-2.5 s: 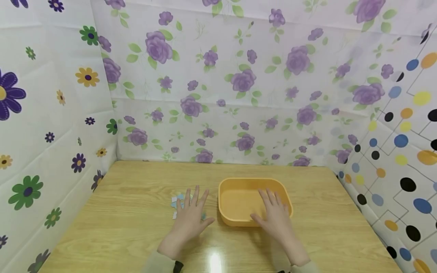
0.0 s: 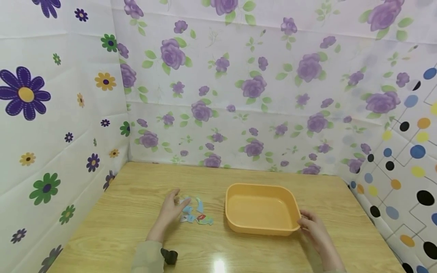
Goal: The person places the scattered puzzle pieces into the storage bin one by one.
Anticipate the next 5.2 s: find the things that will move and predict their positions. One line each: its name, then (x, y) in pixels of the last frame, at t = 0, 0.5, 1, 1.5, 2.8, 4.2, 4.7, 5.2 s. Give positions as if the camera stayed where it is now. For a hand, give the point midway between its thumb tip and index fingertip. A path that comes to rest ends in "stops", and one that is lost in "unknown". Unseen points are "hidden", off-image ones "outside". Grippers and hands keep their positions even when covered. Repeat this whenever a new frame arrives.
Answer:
blue and white rectangular puzzle piece: (184, 200) (186, 200) (187, 201) (188, 201) (181, 200) (242, 183) (274, 194) (282, 201)
left hand: (183, 193) (185, 193) (186, 198) (186, 198) (178, 196) (237, 179) (268, 190) (277, 198)

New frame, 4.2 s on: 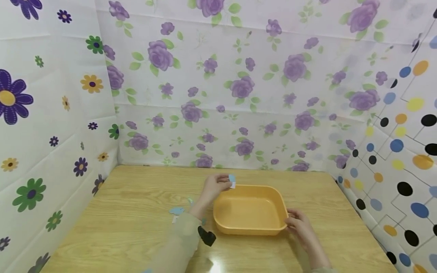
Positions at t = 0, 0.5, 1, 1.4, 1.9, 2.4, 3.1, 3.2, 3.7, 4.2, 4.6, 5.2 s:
blue and white rectangular puzzle piece: (232, 181) (263, 191) (272, 198) (271, 204) (271, 206) stops
left hand: (228, 178) (259, 188) (268, 196) (266, 202) (265, 205) (268, 208) (259, 191) (254, 187) (220, 174) (187, 185) (178, 197) (175, 207)

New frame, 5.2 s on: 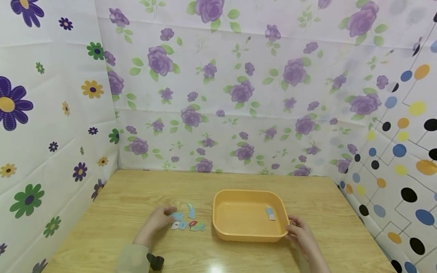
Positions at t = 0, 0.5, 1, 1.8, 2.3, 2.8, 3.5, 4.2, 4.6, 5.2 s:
light blue pointed puzzle piece: (178, 216) (177, 217) (177, 217) (176, 212) (176, 200) (189, 189) (221, 178) (254, 188) (262, 196) (263, 208)
left hand: (174, 212) (174, 213) (173, 215) (174, 209) (172, 197) (186, 185) (216, 175) (249, 185) (257, 192) (257, 205)

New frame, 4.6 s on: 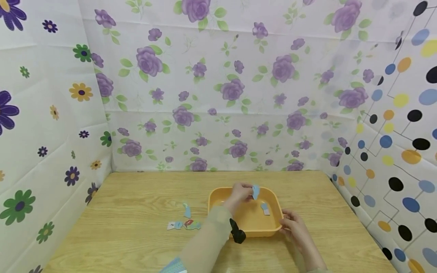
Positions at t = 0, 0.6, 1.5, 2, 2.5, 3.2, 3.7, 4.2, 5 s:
light blue pointed puzzle piece: (256, 192) (257, 204) (257, 209) stops
left hand: (250, 188) (251, 201) (252, 205) (249, 203) (228, 189) (193, 189) (185, 200) (185, 205) (185, 207)

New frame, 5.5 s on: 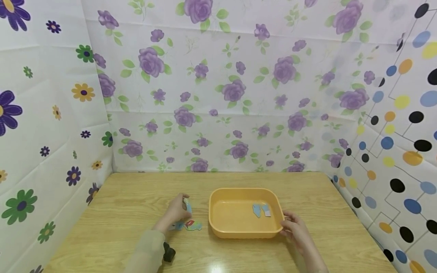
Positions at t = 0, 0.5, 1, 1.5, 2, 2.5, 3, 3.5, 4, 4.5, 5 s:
curved blue puzzle piece with green tip: (188, 206) (187, 204) (188, 200) (196, 192) (211, 186) (232, 190) (245, 197) (247, 206) (247, 210) stops
left hand: (188, 204) (185, 202) (186, 199) (194, 191) (209, 187) (228, 188) (241, 195) (243, 204) (243, 209) (242, 210) (241, 204)

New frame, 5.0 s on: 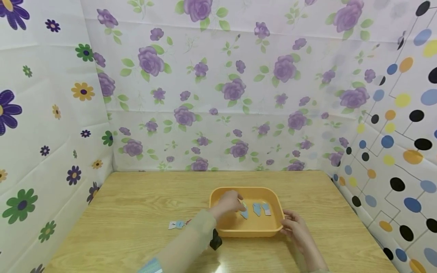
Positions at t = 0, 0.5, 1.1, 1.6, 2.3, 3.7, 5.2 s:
blue and white puzzle piece with dark mark: (176, 224) (176, 224) (176, 224) (176, 224) (176, 224) (177, 226) (193, 192)
left hand: (241, 203) (230, 197) (205, 195) (184, 201) (178, 217) (176, 222) (189, 186)

